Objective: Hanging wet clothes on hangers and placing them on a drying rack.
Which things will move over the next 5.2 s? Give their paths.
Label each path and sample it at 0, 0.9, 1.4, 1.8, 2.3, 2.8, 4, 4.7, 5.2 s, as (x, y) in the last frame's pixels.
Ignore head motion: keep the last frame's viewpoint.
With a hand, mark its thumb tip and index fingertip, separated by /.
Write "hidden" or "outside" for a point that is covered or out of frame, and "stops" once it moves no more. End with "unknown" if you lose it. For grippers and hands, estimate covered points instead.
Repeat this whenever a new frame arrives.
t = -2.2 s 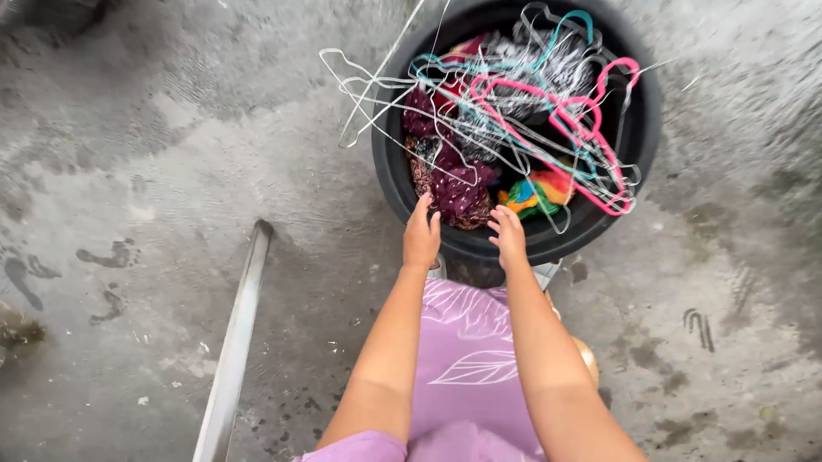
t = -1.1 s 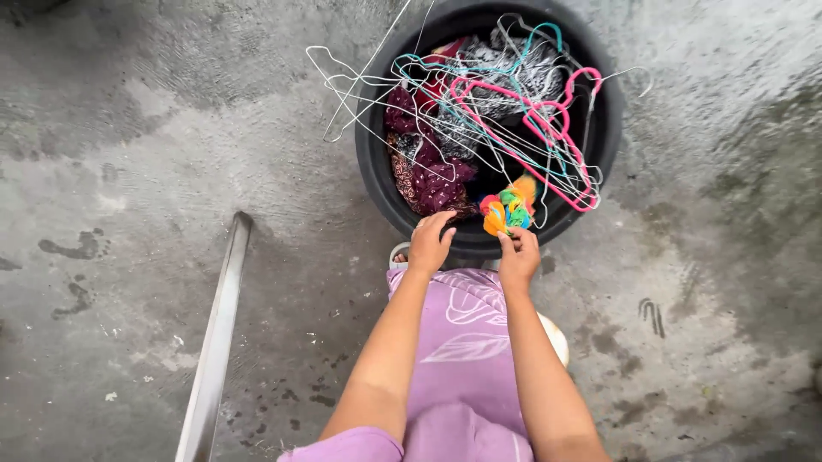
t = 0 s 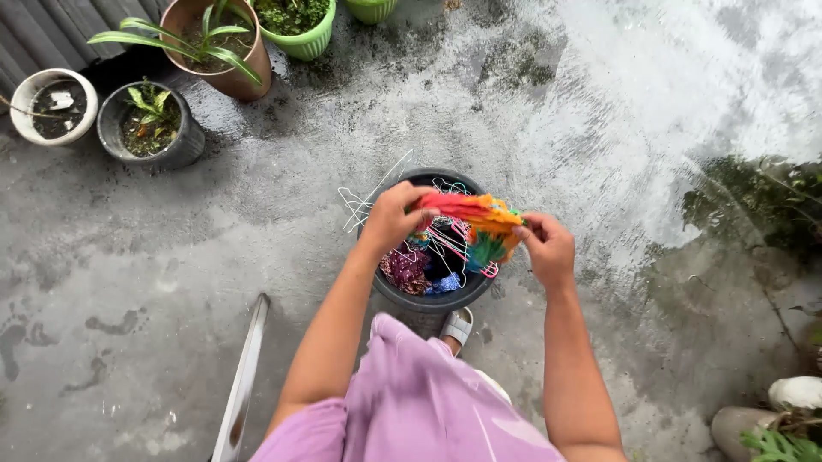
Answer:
rainbow tie-dye garment: (478, 221) (481, 209) (466, 190) (463, 182) (472, 201) (486, 237) (484, 228) (445, 281) (449, 258)
left hand: (439, 214)/(434, 197) (427, 168)/(427, 160) (338, 126)/(346, 131) (244, 126)/(266, 130) (272, 142)/(276, 141) (440, 189)/(443, 180) (391, 204)/(381, 193) (498, 246)/(505, 234) (447, 241)/(436, 225)
right hand: (514, 225)/(518, 218) (535, 176)/(537, 176) (631, 169)/(627, 172) (712, 185)/(711, 185) (682, 174)/(685, 176) (555, 168)/(544, 162) (656, 204)/(654, 196) (491, 248)/(491, 222) (516, 216)/(523, 208)

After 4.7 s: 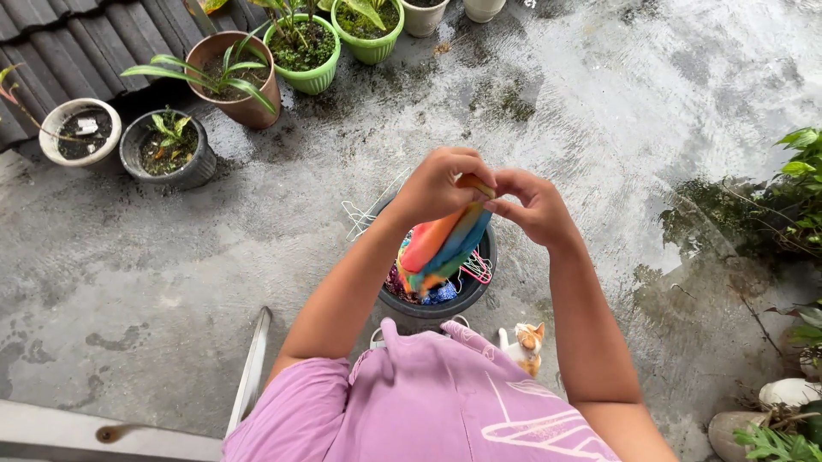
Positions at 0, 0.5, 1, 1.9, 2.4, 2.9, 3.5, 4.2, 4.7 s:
rainbow tie-dye garment: (446, 240) (448, 228) (473, 202) (447, 230) (460, 228) (500, 210) (473, 209) (473, 209) (479, 181)
left hand: (490, 199)/(495, 186) (446, 214)/(437, 199) (452, 183)/(452, 168) (472, 195)/(491, 177) (492, 184)/(498, 164) (436, 254)/(445, 238) (352, 167)/(358, 164) (357, 172)/(348, 182) (309, 105)/(312, 109)
right hand: (484, 206)/(483, 184) (503, 180)/(509, 173) (547, 172)/(548, 173) (476, 200)/(485, 182) (480, 206)/(485, 193) (557, 171)/(558, 168) (622, 175)/(631, 165) (645, 172)/(657, 168) (688, 158)/(720, 149)

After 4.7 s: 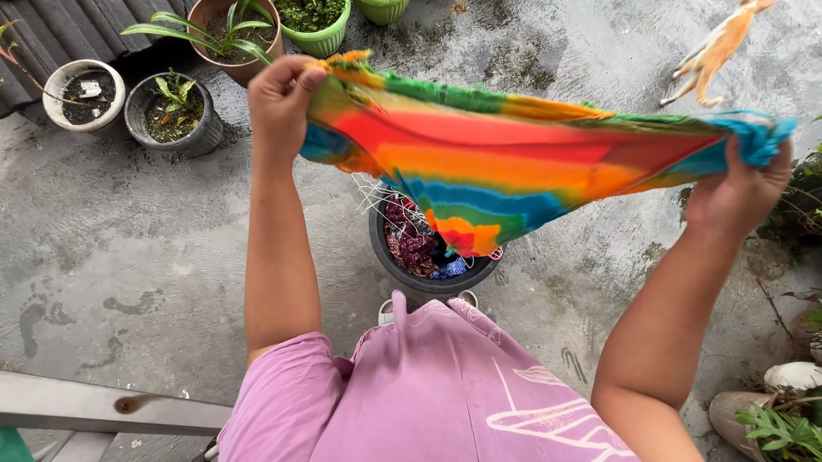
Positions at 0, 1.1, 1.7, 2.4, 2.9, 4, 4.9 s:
rainbow tie-dye garment: (501, 157) (451, 224) (431, 236) (425, 247) (429, 240) (422, 243) (426, 236)
white wire hanger: hidden (392, 170) (392, 170) (393, 186) (375, 189) (332, 210) (376, 177)
left hand: (320, 69)/(323, 74) (375, 206)/(379, 194) (395, 241)/(392, 240) (369, 227)/(372, 233) (391, 233)/(391, 240) (338, 279)/(347, 279) (374, 239)/(382, 235)
right hand: (732, 135)/(769, 126) (526, 225)/(527, 209) (457, 246)/(460, 242) (436, 234)/(437, 231) (433, 242)/(434, 240) (387, 236)/(388, 238) (485, 233)/(483, 234)

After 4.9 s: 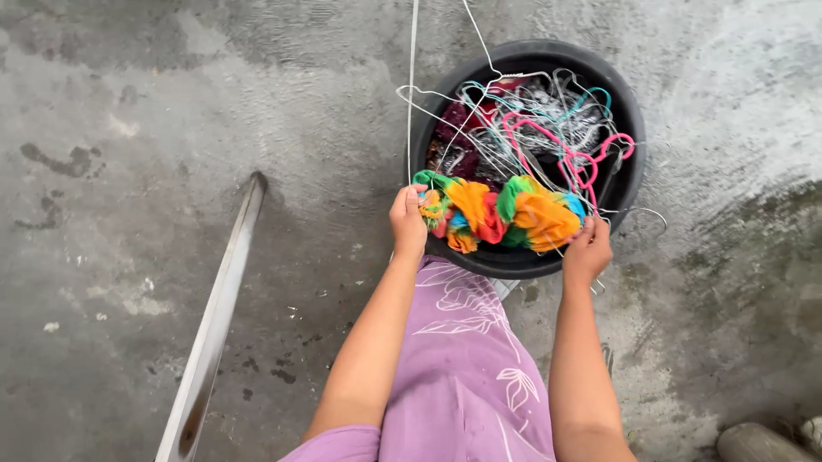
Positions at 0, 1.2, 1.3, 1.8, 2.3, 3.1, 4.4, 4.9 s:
rainbow tie-dye garment: (498, 213) (584, 359) outside hidden hidden hidden hidden hidden
white wire hanger: (443, 83) (626, 236) (626, 236) hidden hidden hidden hidden hidden
grey wire hanger: (584, 212) (738, 297) (802, 341) outside outside hidden hidden outside
left hand: (410, 190)/(425, 186) (553, 403)/(556, 388) outside unknown
right hand: (593, 219)/(587, 218) (780, 325)/(744, 351) outside/(785, 380) outside outside unknown

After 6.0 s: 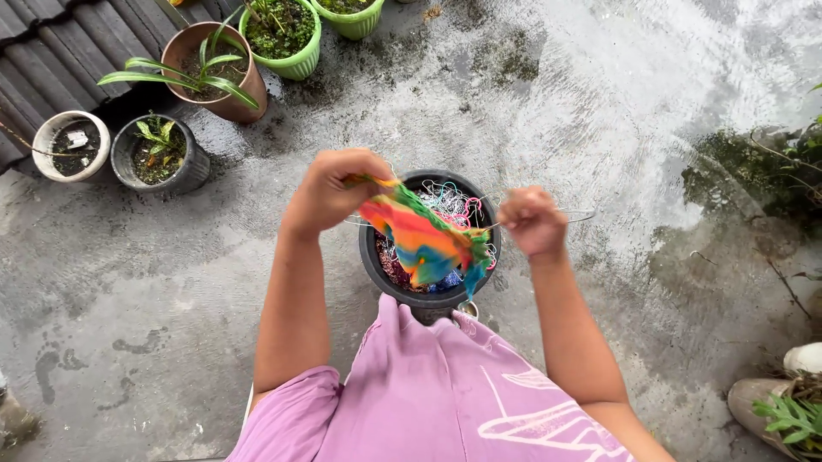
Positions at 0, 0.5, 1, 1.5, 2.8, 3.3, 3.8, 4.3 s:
rainbow tie-dye garment: (428, 237) (442, 235) (439, 235) (442, 233) (450, 239) stops
grey wire hanger: (507, 222) (517, 203) (538, 176) (508, 209) (517, 212) (515, 224) (504, 219) (498, 222)
left hand: (388, 183)/(393, 184) (395, 186)/(396, 184) (393, 181)/(390, 180) (399, 184)/(395, 184) (416, 195)/(416, 191) (420, 200)/(414, 194) (439, 205)/(440, 195) (442, 189)/(442, 177)
right hand: (527, 202)/(532, 219) (534, 202)/(542, 221) (591, 193)/(593, 215) (532, 213)/(541, 233) (545, 216)/(554, 233) (521, 226)/(535, 242) (514, 217)/(526, 237) (512, 221)/(523, 239)

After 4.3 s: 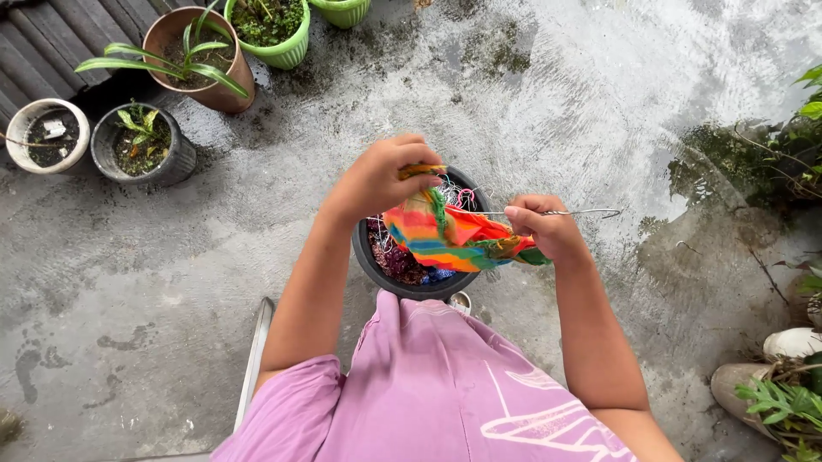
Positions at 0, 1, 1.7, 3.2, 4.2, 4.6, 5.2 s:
rainbow tie-dye garment: (450, 234) (480, 187) (462, 201) (493, 197) (479, 223) (468, 225) (429, 203)
grey wire hanger: (495, 213) (537, 160) (523, 178) (570, 171) (522, 183) (499, 187) (443, 177)
left hand: (439, 180)/(439, 168) (484, 225)/(473, 205) (443, 174)/(450, 177) (367, 132)/(369, 134) (441, 181)/(432, 165) (461, 187)/(455, 187) (394, 164)/(393, 171)
right hand: (508, 212)/(519, 230) (543, 160)/(542, 153) (532, 175)/(531, 177) (606, 161)/(604, 160) (563, 161)/(544, 169) (514, 161)/(502, 169) (549, 181)/(553, 173)

